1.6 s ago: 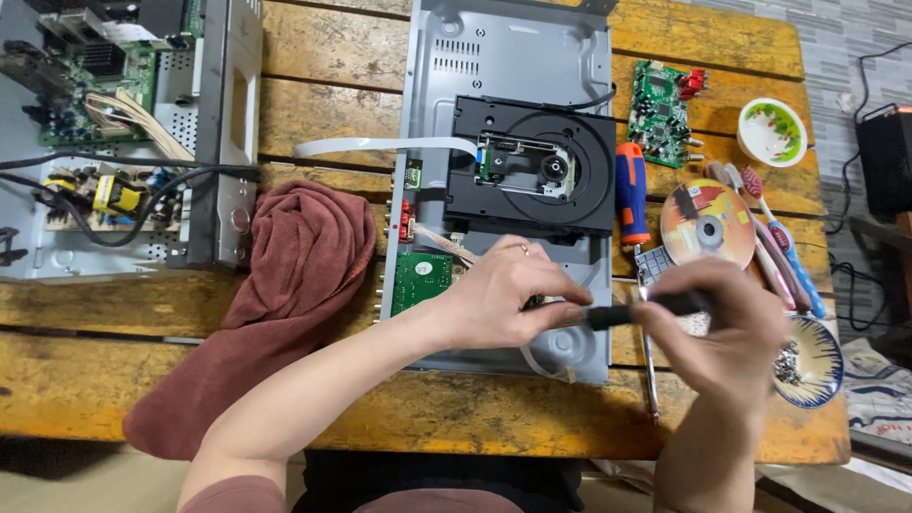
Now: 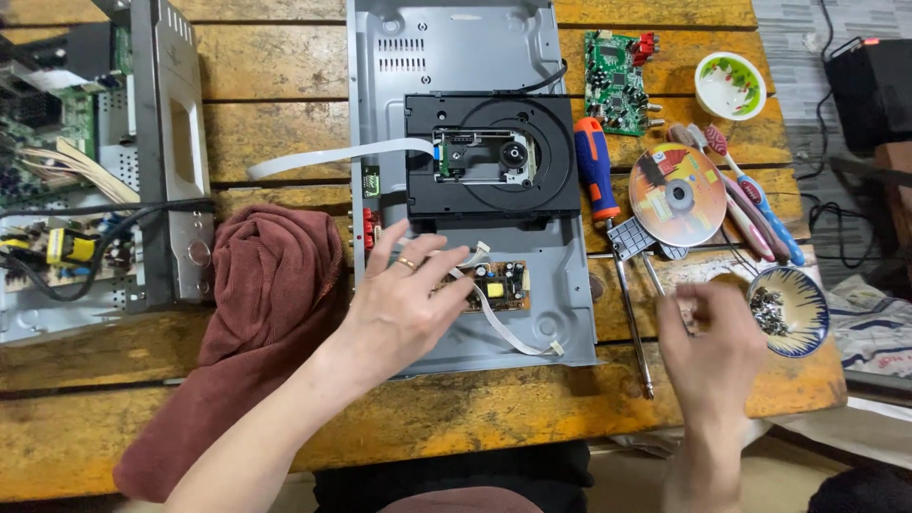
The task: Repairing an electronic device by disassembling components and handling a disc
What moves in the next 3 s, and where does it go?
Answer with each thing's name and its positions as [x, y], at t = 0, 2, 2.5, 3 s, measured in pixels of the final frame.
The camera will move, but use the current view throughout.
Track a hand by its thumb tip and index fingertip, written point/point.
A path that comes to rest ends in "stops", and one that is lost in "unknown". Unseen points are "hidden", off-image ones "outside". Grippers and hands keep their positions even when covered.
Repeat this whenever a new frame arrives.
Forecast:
blue and orange long screwdriver: [608, 225] hidden [702, 254] [731, 236]
left hand: [465, 293]/[463, 285] [468, 332]/[484, 294] [473, 331]/[484, 295] [478, 345]/[486, 295]

